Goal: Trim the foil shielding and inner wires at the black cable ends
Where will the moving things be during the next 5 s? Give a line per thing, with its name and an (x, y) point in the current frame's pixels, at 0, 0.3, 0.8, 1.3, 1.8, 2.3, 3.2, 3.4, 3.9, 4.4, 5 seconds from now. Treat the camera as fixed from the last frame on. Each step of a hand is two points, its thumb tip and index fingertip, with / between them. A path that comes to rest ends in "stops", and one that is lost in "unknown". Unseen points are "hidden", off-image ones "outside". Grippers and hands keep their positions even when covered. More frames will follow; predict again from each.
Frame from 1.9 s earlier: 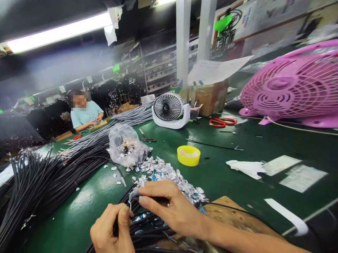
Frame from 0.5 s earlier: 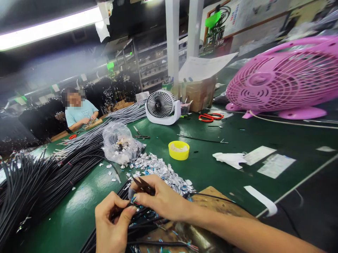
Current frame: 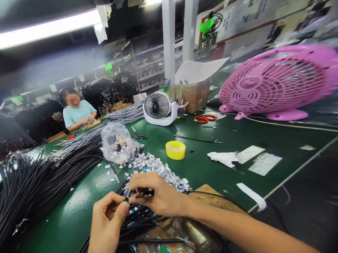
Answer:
small black thread snips: (145, 192) (149, 194) (145, 180) (147, 202) (156, 164) (146, 187) stops
left hand: (130, 200)/(130, 212) (129, 201)/(135, 220) (132, 202)/(132, 217) (126, 196)/(133, 214) (131, 201)/(126, 217) (131, 199)/(129, 215) (126, 198)/(128, 209) (128, 198)/(129, 207) (130, 201)/(130, 213) (126, 198)/(129, 215) (131, 201)/(131, 216)
right hand: (129, 198)/(135, 203) (132, 206)/(142, 211) (127, 192)/(139, 195) (131, 196)/(140, 206) (137, 168)/(143, 179) (127, 185)/(142, 195) (130, 190)/(137, 198) (131, 189)/(137, 197) (134, 191)/(142, 198) (137, 196)/(143, 201) (128, 188)/(137, 196)

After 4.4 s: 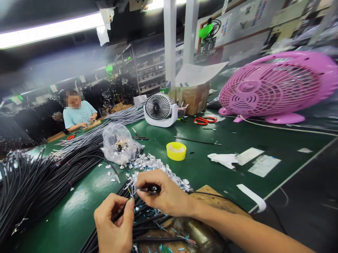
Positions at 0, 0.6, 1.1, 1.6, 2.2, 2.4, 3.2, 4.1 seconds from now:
small black thread snips: (151, 190) (151, 187) (150, 188) (150, 188) (146, 191) (148, 181) (152, 187) (151, 187)
left hand: (129, 197)/(132, 213) (134, 200)/(134, 214) (128, 197)/(130, 210) (129, 198)/(131, 211) (127, 198)/(130, 207) (129, 198)/(134, 207) (130, 200)/(136, 205) (128, 197)/(133, 205)
right hand: (141, 194)/(146, 200) (131, 187)/(140, 195) (135, 192)/(140, 196) (136, 190)/(140, 197) (136, 195)/(142, 201) (132, 186)/(145, 194) (133, 192)/(136, 193) (135, 191)/(142, 199)

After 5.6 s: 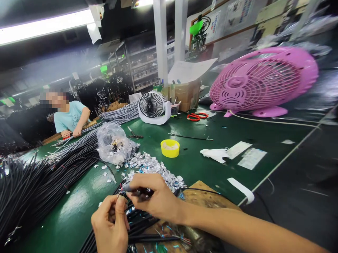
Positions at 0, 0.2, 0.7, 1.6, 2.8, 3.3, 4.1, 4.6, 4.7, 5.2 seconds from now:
small black thread snips: (142, 192) (141, 205) (140, 185) (140, 190) (146, 188) (146, 191) stops
left hand: (122, 196)/(129, 206) (124, 196)/(130, 208) (116, 196)/(122, 199) (118, 196)/(124, 200) (123, 201)/(129, 211) (122, 201)/(128, 205) (122, 202)/(126, 202) (123, 199)/(125, 198) (124, 197)/(125, 200) (124, 196)/(125, 207)
right hand: (130, 194)/(133, 199) (135, 195)/(126, 199) (127, 184)/(128, 180) (130, 190)/(128, 184) (129, 195)/(125, 198) (136, 197)/(123, 192) (133, 197)/(123, 193) (132, 198)/(120, 191) (130, 200)/(120, 192) (129, 195)/(119, 192)

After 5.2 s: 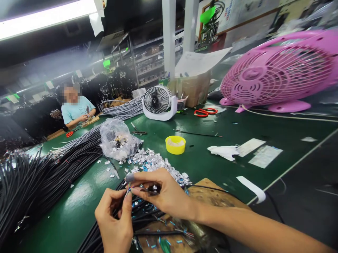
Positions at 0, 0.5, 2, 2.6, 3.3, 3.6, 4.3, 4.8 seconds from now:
small black thread snips: (151, 188) (149, 194) (141, 185) (146, 199) (143, 201) (146, 203) (143, 190) (145, 192)
black cable with stripped end: (123, 197) (117, 192) (116, 196) stops
left hand: (127, 191)/(128, 202) (122, 184)/(126, 188) (119, 193)/(125, 197) (120, 191)/(127, 195) (118, 190)/(124, 196) (115, 188)/(122, 206) (116, 191)/(125, 203) (117, 189)/(124, 208)
right hand: (132, 190)/(123, 188) (137, 190)/(123, 184) (126, 184)/(124, 188) (132, 191)/(129, 198) (132, 196)/(121, 194) (132, 198)/(124, 203) (126, 187)/(122, 192) (127, 190)/(124, 193)

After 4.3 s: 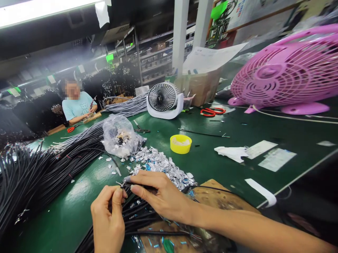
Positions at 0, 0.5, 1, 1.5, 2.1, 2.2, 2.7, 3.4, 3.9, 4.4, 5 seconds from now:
small black thread snips: (148, 189) (149, 191) (150, 209) (153, 229) (146, 183) (139, 178) (143, 176) (151, 205) (176, 238) (155, 177) (149, 187)
black cable with stripped end: (117, 192) (118, 192) (128, 198) (136, 208) (128, 201) (125, 200) (123, 196) (130, 199) (149, 220) hidden hidden
black cable with foil end: hidden hidden hidden hidden hidden hidden hidden hidden hidden (142, 234) (115, 196)
left hand: (119, 188)/(128, 201) (121, 187)/(127, 206) (133, 191)/(138, 212) (142, 206)/(146, 227) (129, 195)/(132, 223) (129, 194)/(131, 223) (127, 192)/(132, 195) (128, 197)/(135, 197) (147, 217)/(151, 235) (148, 218)/(152, 241) (122, 191)/(127, 195)
right hand: (131, 185)/(126, 189) (131, 188)/(127, 191) (147, 191)/(142, 193) (157, 223)/(160, 219) (132, 191)/(143, 200) (126, 188)/(139, 197) (129, 179)/(143, 189) (147, 187)/(139, 190) (169, 227)/(168, 224) (148, 185)/(150, 190) (134, 186)/(127, 184)

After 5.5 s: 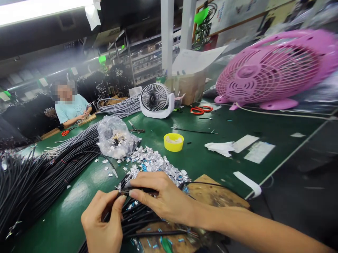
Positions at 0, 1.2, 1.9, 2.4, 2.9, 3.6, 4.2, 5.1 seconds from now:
small black thread snips: (145, 190) (148, 191) (153, 183) (158, 225) (139, 178) (154, 205) (138, 183) (137, 186)
black cable with foil end: (114, 200) (117, 201) (122, 211) (141, 245) (125, 230) (121, 207) (119, 201) (116, 196)
left hand: (120, 196)/(125, 197) (124, 195)/(128, 201) (127, 204)/(132, 231) (155, 237)/outside (140, 228)/(142, 242) (127, 201)/(131, 218) (126, 197)/(128, 203) (125, 193)/(126, 196)
right hand: (129, 189)/(128, 193) (132, 190)/(132, 193) (135, 188)/(137, 194) (162, 244)/(163, 246) (138, 199)/(144, 202) (135, 201)/(135, 208) (130, 187)/(139, 196) (130, 187)/(130, 193)

